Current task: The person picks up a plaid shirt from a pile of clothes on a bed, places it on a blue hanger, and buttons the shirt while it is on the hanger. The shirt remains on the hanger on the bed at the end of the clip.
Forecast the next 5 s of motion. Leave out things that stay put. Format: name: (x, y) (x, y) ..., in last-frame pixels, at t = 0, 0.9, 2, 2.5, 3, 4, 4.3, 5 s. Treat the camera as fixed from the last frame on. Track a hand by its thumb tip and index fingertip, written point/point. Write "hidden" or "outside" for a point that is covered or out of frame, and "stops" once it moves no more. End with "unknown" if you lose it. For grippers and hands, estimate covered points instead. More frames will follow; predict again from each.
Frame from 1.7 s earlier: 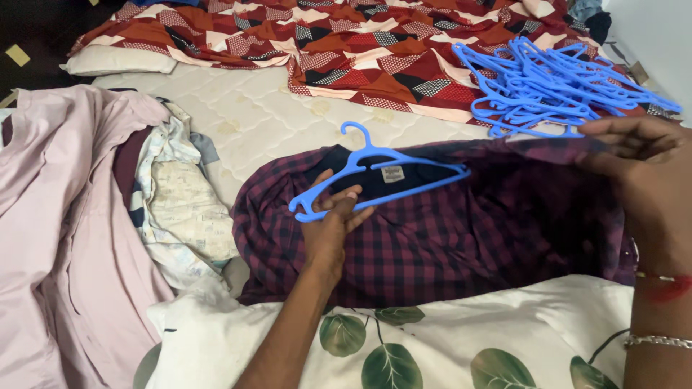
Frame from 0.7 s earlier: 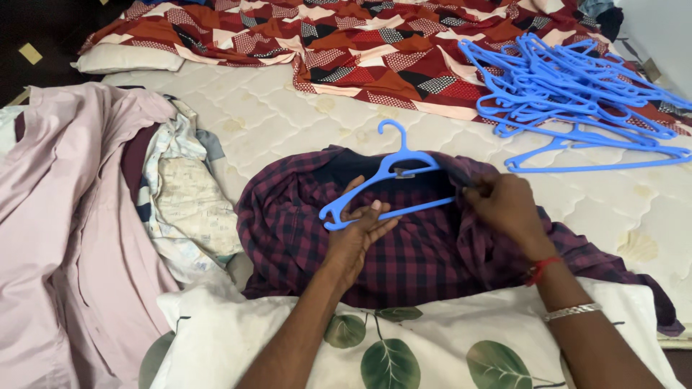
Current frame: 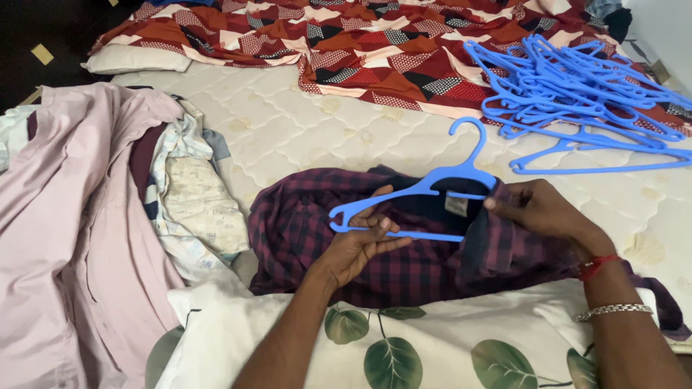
purple plaid shirt: (416, 249) (417, 248) (419, 250) (423, 250) (429, 242) (431, 232) (430, 233) (445, 216)
blue plastic hanger: (456, 186) (515, 212) (519, 214) (514, 190) (496, 177) (500, 162) (496, 163) (489, 145)
left hand: (389, 225)/(391, 190) (376, 234)/(352, 187) (376, 207)/(376, 201) (361, 201)/(355, 182) (341, 183)/(328, 179) (371, 172)/(351, 173) (366, 165)/(356, 162) (458, 274)/(442, 244)
right hand: (488, 207)/(501, 214) (542, 234)/(543, 221) (550, 238)/(551, 228) (549, 213)/(554, 213) (526, 205)/(534, 209) (528, 192)/(535, 181) (526, 194)/(533, 188) (508, 177)/(529, 178)

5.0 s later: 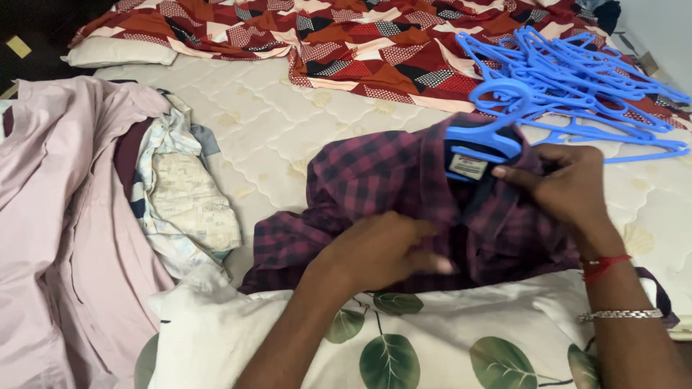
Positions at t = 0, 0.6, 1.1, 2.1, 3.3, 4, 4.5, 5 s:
purple plaid shirt: (438, 211) (440, 219) (444, 221) (439, 220) (452, 229) (428, 251) (420, 254) (421, 250)
blue plastic hanger: (481, 138) (499, 141) (486, 140) (436, 124) (456, 166) (413, 186) stops
left hand: (449, 270)/(433, 240) (345, 172)/(345, 170) (365, 178)/(349, 174) (323, 162)/(318, 162) (284, 195)/(292, 167) (362, 226)/(357, 218) (365, 276)/(356, 248) (376, 270)/(363, 240)
right hand: (501, 171)/(521, 172) (524, 173)/(542, 173) (512, 171)/(531, 169) (551, 199)/(542, 176) (628, 160)/(608, 145) (513, 195)/(526, 193) (464, 263)/(460, 221) (476, 264)/(469, 240)

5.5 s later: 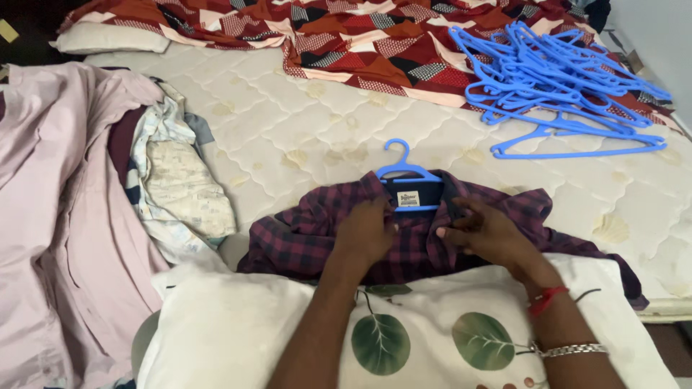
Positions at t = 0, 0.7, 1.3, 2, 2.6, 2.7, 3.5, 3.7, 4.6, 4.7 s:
blue plastic hanger: (404, 174) (408, 179) (407, 185) (409, 186) (409, 186) (409, 186) (410, 184) (411, 181) (415, 196) (416, 200)
left hand: (397, 231)/(388, 205) (386, 233)/(377, 217) (389, 238)/(392, 207) (390, 239)/(400, 215) (380, 232)/(388, 224) (381, 232)/(389, 224) (395, 228)/(386, 218) (396, 223)/(389, 215) (409, 233)/(404, 228) (409, 233)/(404, 231)
right hand: (442, 233)/(457, 204) (459, 208)/(456, 206) (415, 238)/(414, 209) (429, 223)/(439, 213) (481, 207)/(493, 204) (468, 200)/(479, 196) (435, 223)/(448, 233) (443, 209)/(442, 227) (430, 231)/(422, 232) (430, 230)/(423, 230)

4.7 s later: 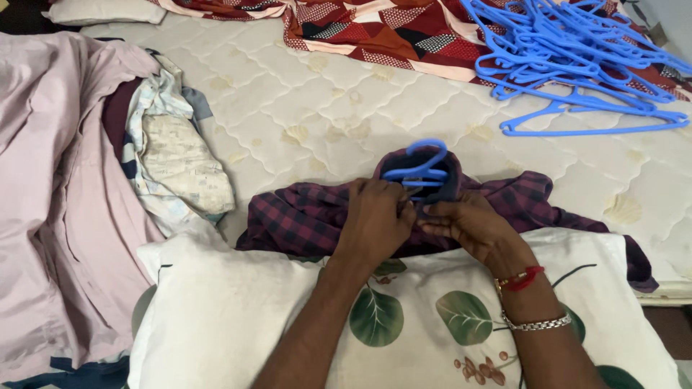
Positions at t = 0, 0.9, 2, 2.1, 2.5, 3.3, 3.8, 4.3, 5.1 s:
blue plastic hanger: (417, 173) (416, 176) (408, 179) (408, 179) (407, 176) (407, 174) stops
left hand: (409, 207)/(404, 204) (407, 206)/(403, 198) (402, 204)/(397, 204) (403, 203)/(397, 203) (405, 197)/(398, 195) (409, 206)/(408, 197) (406, 195)/(401, 193) (404, 196)/(399, 195) (407, 196)/(407, 186)
right hand: (432, 205)/(424, 204) (422, 204)/(434, 200) (416, 205)/(427, 197) (415, 204)/(426, 197) (429, 203)/(427, 190) (424, 194)/(426, 183) (425, 191)/(427, 195) (415, 202)/(419, 187) (434, 204)/(431, 193)

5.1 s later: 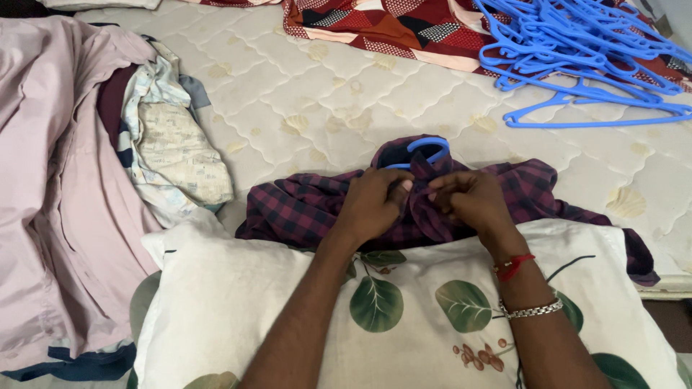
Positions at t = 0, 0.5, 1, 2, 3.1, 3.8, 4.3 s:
blue plastic hanger: (407, 165) (415, 166) (419, 167) (410, 149) stops
left hand: (411, 188)/(411, 179) (412, 202)/(412, 186) (420, 217)/(421, 182) (375, 229)/(371, 218) (384, 228)/(377, 222) (398, 231)/(388, 224) (400, 231)/(389, 236)
right hand: (438, 197)/(435, 187) (451, 160)/(454, 181) (434, 182)/(454, 189) (431, 238)/(445, 222) (420, 216)/(431, 214) (429, 230)/(439, 215) (426, 234)/(446, 240)

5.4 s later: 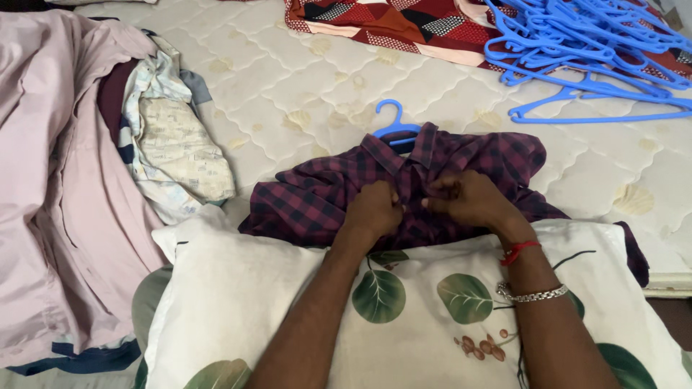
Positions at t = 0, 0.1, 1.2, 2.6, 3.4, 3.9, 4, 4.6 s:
left hand: (401, 210)/(392, 202) (403, 211)/(393, 203) (403, 203)/(396, 206) (401, 185)/(398, 188) (401, 187)/(395, 190) (400, 184)/(396, 186) (399, 185)/(395, 187) (401, 187)/(401, 189)
right hand: (429, 207)/(435, 193) (436, 217)/(433, 190) (419, 208)/(429, 199) (417, 191)/(414, 191) (419, 191)/(415, 187) (409, 192)/(409, 186) (411, 190)/(409, 185) (419, 186)/(416, 186)

